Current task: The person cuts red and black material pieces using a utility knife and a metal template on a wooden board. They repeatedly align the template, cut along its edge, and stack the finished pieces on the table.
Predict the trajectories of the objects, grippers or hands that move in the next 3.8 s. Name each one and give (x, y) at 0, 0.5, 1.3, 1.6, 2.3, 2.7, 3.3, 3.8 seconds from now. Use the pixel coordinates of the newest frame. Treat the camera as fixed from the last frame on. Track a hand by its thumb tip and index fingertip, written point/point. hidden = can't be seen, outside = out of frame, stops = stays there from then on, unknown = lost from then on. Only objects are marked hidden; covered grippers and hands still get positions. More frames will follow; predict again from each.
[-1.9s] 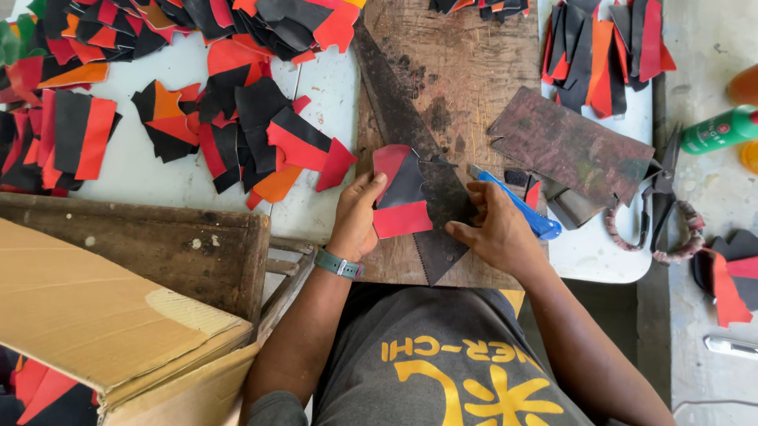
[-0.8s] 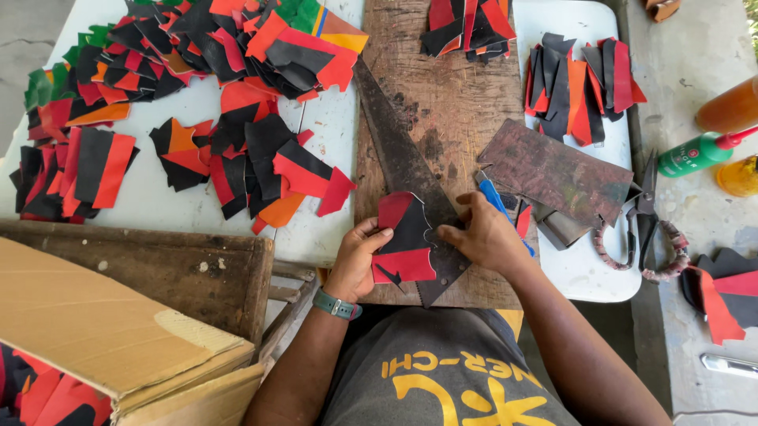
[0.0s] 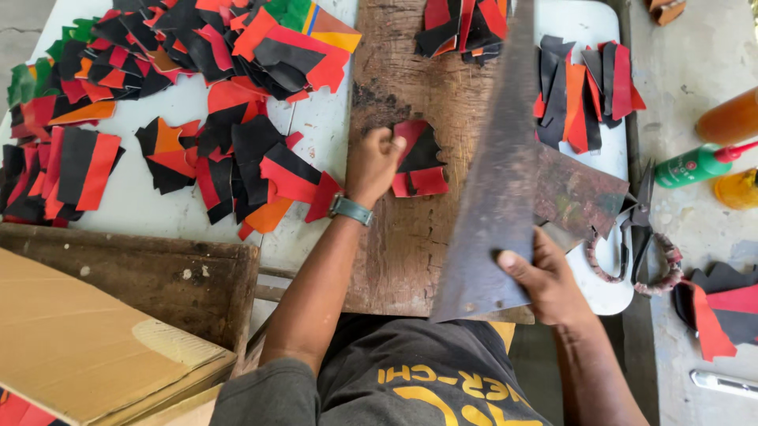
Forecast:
tapered metal saw blade template: (497, 189) (462, 201) (417, 218) (417, 203) (417, 206) (417, 201) (413, 206) (419, 208)
blue utility knife: (493, 221) (493, 221) (493, 221) (493, 221) (493, 221) (493, 221) (493, 221) (487, 191)
left hand: (399, 139)/(389, 132) (418, 185)/(416, 162) (417, 184)/(412, 149) (412, 169)/(402, 137) (421, 178)/(417, 142) (425, 172)/(414, 129) (419, 183)/(412, 135) (423, 188)/(414, 138)
right hand: (503, 254)/(501, 226) (474, 269)/(471, 245) (428, 275)/(445, 231) (429, 273)/(450, 216) (447, 276)/(454, 229) (446, 269)/(455, 229) (445, 279)/(450, 242) (491, 216)/(499, 182)

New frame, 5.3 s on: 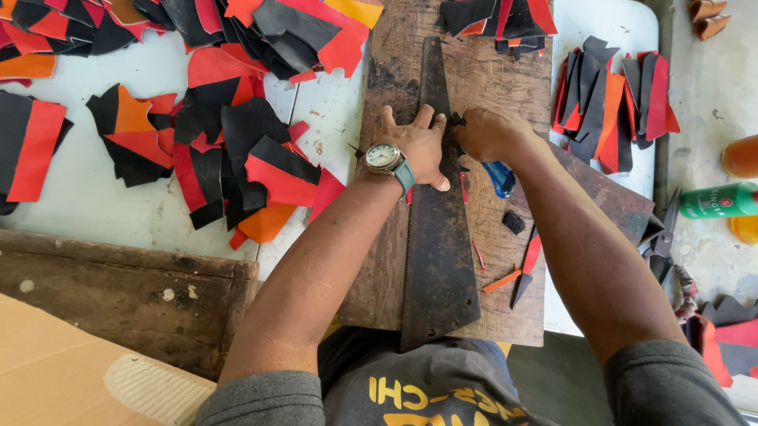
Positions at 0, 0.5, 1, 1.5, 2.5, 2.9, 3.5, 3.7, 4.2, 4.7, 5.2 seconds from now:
blue utility knife: (494, 169) (490, 216) (509, 226) (494, 166) (508, 201) (493, 166) (498, 264) (504, 279) (492, 166) (495, 247) (510, 280)
left hand: (443, 192)/(439, 115) (442, 191)/(436, 113) (438, 186)/(434, 109) (441, 193)/(437, 115) (439, 188)/(435, 112) (442, 192)/(437, 114) (443, 185)/(439, 110) (441, 185)/(437, 111) (440, 189)/(436, 115) (442, 185)/(438, 110) (421, 187)/(428, 121)
right hand: (457, 132)/(475, 135) (456, 166)/(470, 170) (477, 166)/(492, 172) (454, 130)/(470, 128) (481, 146)/(494, 155) (456, 134)/(460, 137) (464, 212)/(481, 215) (467, 227)/(485, 228) (456, 124)/(468, 127) (462, 203)/(475, 203) (475, 224)/(488, 225)

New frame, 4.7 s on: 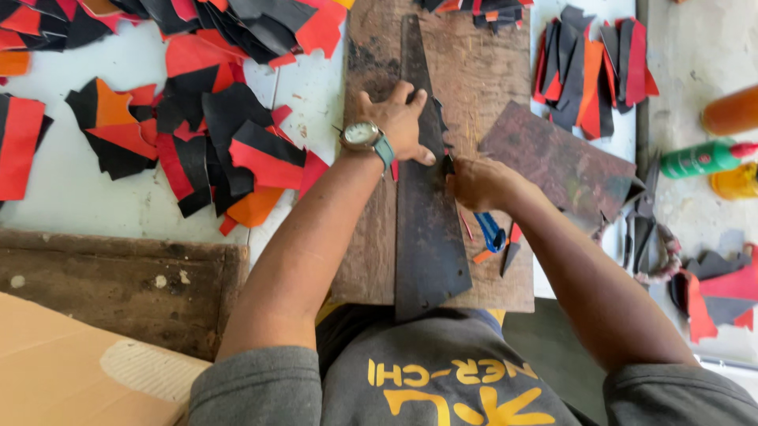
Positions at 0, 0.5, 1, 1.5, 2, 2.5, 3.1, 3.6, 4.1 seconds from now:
red and black material piece: (443, 133) (443, 133) (443, 133) (445, 127) (541, 117) (683, 151) (682, 164) (677, 163) (636, 211)
tapered metal saw blade template: (428, 189) (415, 198) (369, 211) (412, 237) stops
blue utility knife: (484, 222) (501, 252) (465, 229) stops
scissors with wrapped handles: (644, 222) (644, 222) (644, 222) (644, 222) (648, 273) (572, 262) (583, 267) (560, 250) (593, 253)
left hand: (430, 165)/(422, 90) (409, 168)/(412, 102) (403, 134)/(392, 90) (402, 116)/(383, 58) (466, 119)/(470, 79) (539, 142)/(553, 86) (542, 161)/(562, 106) (539, 158)/(558, 106) (543, 214)/(566, 160)
right hand: (451, 182)/(464, 182) (464, 202)/(477, 202) (483, 205)/(499, 190) (595, 257)/(638, 220) (590, 267)/(603, 249) (521, 257)/(513, 205) (534, 267)/(511, 217) (519, 248)/(504, 243) (542, 242)/(529, 204)

